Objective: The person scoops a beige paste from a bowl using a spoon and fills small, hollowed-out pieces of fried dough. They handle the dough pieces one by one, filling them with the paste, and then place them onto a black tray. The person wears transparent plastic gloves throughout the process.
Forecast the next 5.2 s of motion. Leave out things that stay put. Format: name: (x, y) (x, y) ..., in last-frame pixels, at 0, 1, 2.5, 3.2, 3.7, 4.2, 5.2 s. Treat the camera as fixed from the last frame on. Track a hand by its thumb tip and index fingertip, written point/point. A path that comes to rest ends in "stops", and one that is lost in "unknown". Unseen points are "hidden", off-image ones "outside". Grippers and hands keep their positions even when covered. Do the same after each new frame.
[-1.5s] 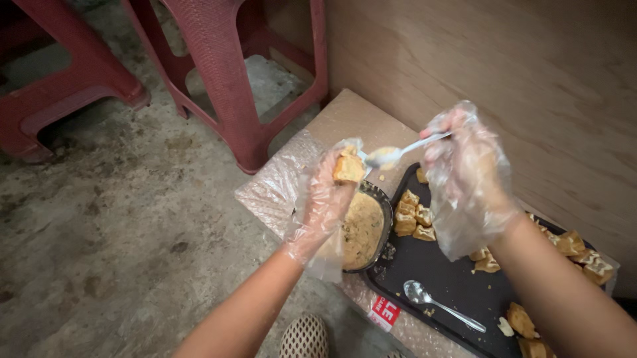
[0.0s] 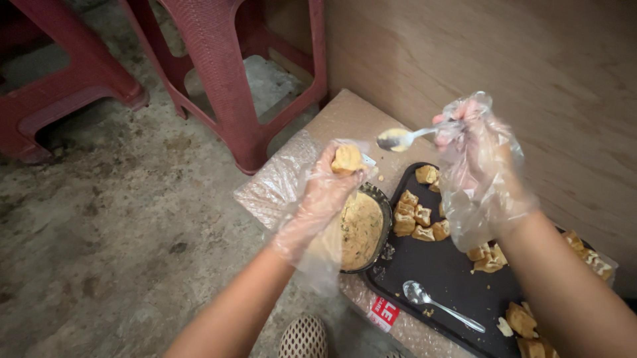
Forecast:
metal spoon with paste: (416, 134) (396, 138) hidden hidden hidden hidden (364, 207)
fried dough piece: (346, 159) (360, 162) (383, 156) (524, 185) (492, 200) (489, 204) (489, 204)
left hand: (367, 170)/(357, 146) (381, 172)/(368, 150) (393, 170)/(378, 135) (433, 171)/(404, 118) (411, 167)/(387, 116) (418, 167)/(394, 116) (355, 177)/(343, 146)
right hand: (472, 98)/(456, 113) (454, 104)/(451, 116) (401, 180)/(399, 138) (504, 195)/(507, 184) (485, 216)/(485, 183) (506, 203)/(499, 193) (354, 162)/(363, 163)

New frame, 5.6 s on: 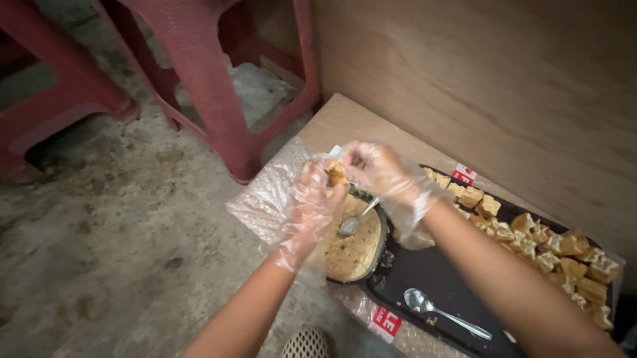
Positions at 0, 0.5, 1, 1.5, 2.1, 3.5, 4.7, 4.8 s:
metal spoon with paste: (359, 216) (364, 213) (350, 219) (356, 194) (345, 212) (386, 183) (368, 170) (363, 172)
fried dough piece: (336, 174) (327, 165) (327, 186) (309, 172) (300, 187) (325, 176) (345, 181) (344, 181)
left hand: (341, 185)/(330, 162) (334, 174)/(326, 154) (327, 183)/(328, 178) (318, 183)/(303, 167) (312, 193)/(299, 177) (315, 172)/(321, 165) (329, 173)/(316, 172) (330, 172)/(316, 170)
right hand: (343, 167)/(345, 161) (373, 197)/(375, 191) (368, 197)/(360, 200) (375, 181)/(366, 186) (355, 194)/(349, 199) (415, 149)/(410, 157) (391, 153)/(385, 153) (380, 168)/(375, 166)

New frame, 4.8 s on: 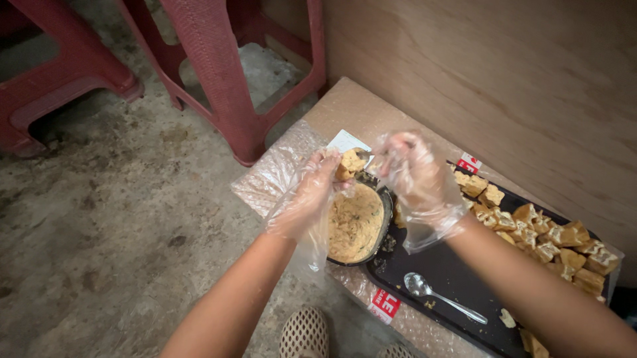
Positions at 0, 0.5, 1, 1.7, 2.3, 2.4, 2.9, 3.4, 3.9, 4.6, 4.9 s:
metal spoon with paste: (371, 153) (362, 162) (354, 170) (387, 161) (384, 153) (381, 150) (398, 144) (415, 136) (390, 151) (406, 145) (396, 163)
fried dough piece: (349, 164) (351, 161) (336, 156) (323, 144) (346, 146) (349, 146) (357, 157) (345, 152) (350, 150) (350, 159) (326, 150)
left hand: (335, 154)/(321, 152) (338, 147)/(346, 154) (327, 142)/(338, 145) (311, 138)/(328, 142) (333, 145)/(341, 143) (336, 146)/(343, 142) (341, 151)/(356, 146) (329, 143)/(344, 140) (334, 143)/(344, 138) (336, 145)/(352, 141) (328, 148)/(329, 137)
right hand: (389, 150)/(384, 148) (360, 191)/(356, 180) (362, 209)/(348, 203) (395, 206)/(379, 195) (440, 161)/(424, 156) (433, 160)/(421, 155) (452, 113)/(435, 128) (470, 128)/(454, 134) (458, 113)/(445, 128) (460, 111)/(450, 125) (440, 137)/(423, 140)

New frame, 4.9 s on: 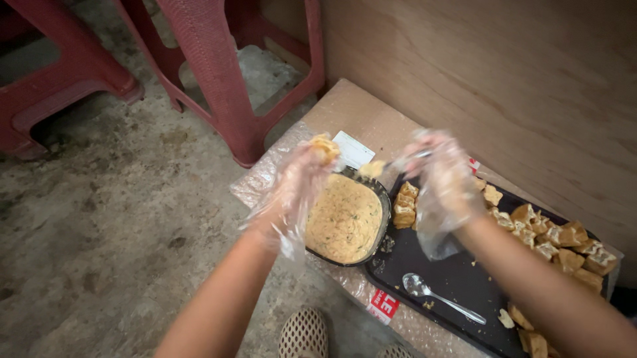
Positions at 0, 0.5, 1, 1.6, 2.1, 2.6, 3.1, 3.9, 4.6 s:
metal spoon with paste: (394, 163) (361, 182) (355, 192) (364, 203) (403, 139) (390, 139) (371, 150) (409, 130) (383, 148)
fried dough piece: (324, 150) (295, 161) (306, 153) (317, 159) (342, 158) (357, 155) (350, 143) (335, 149) (352, 159)
left hand: (326, 148)/(328, 138) (313, 168)/(296, 158) (305, 151)/(307, 149) (300, 151)/(317, 156) (328, 150)/(341, 150) (339, 149)/(356, 149) (335, 132)/(355, 141) (317, 134)/(339, 141) (337, 143)/(359, 157)
right hand: (438, 137)/(421, 140) (372, 180)/(364, 181) (368, 175)/(360, 177) (383, 169)/(378, 177) (464, 114)/(451, 128) (443, 134)/(426, 138) (379, 195)/(375, 189) (478, 123)/(463, 123) (432, 121)/(418, 127)

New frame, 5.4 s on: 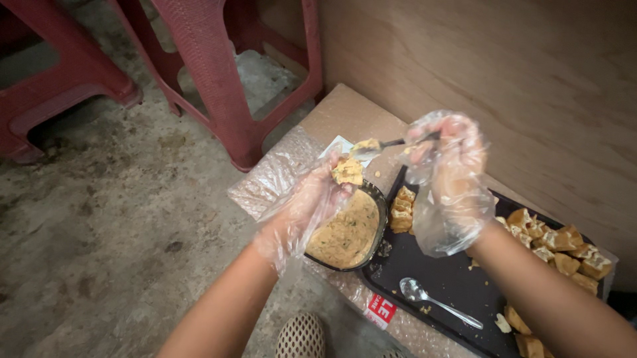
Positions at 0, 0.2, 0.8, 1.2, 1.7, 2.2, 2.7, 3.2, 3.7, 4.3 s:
metal spoon with paste: (388, 144) (381, 146) (371, 163) (371, 149) (361, 170) (381, 147) (394, 146) (393, 153) (401, 141) (407, 147)
fried dough piece: (347, 171) (346, 170) (341, 157) (335, 150) (338, 151) (347, 157) (342, 165) (354, 179) (353, 162) (350, 170)
left hand: (335, 153)/(351, 165) (334, 153)/(350, 163) (332, 147)/(350, 151) (321, 143)/(341, 146) (323, 140)/(340, 141) (330, 144)/(350, 141) (313, 134)/(356, 158) (331, 136)/(356, 179) (329, 137)/(357, 157) (326, 137)/(355, 166)
right hand: (448, 115)/(432, 126) (436, 126)/(422, 136) (401, 200)/(385, 186) (423, 198)/(401, 190) (396, 203)/(380, 189) (446, 131)/(425, 128) (473, 111)/(453, 124) (439, 109)/(434, 119) (465, 106)/(453, 120) (467, 109)/(458, 120)

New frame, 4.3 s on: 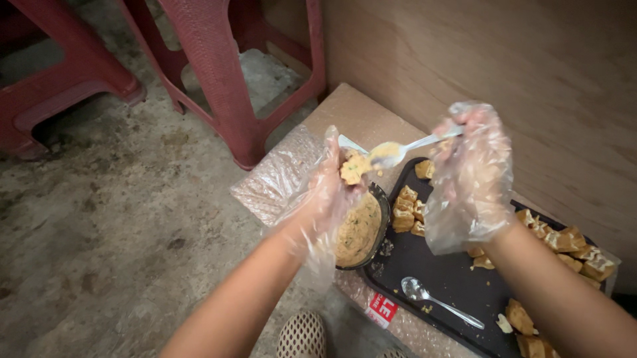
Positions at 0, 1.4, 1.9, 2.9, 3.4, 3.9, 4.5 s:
metal spoon with paste: (412, 146) (396, 135) (403, 121) (412, 134) (404, 132) (407, 128) (386, 128)
fried dough piece: (354, 169) (364, 157) (362, 154) (351, 151) (361, 159) (341, 148) (347, 149)
left hand: (331, 136)/(359, 164) (344, 153)/(359, 151) (341, 150)/(359, 147) (335, 143)/(353, 141) (343, 151)/(357, 152) (321, 140)/(339, 138) (329, 145)/(345, 141)
right hand: (474, 109)/(464, 120) (451, 105)/(441, 111) (467, 102)/(453, 103) (477, 104)/(468, 115) (469, 105)/(454, 118) (482, 110)/(461, 120) (470, 120)/(451, 124)

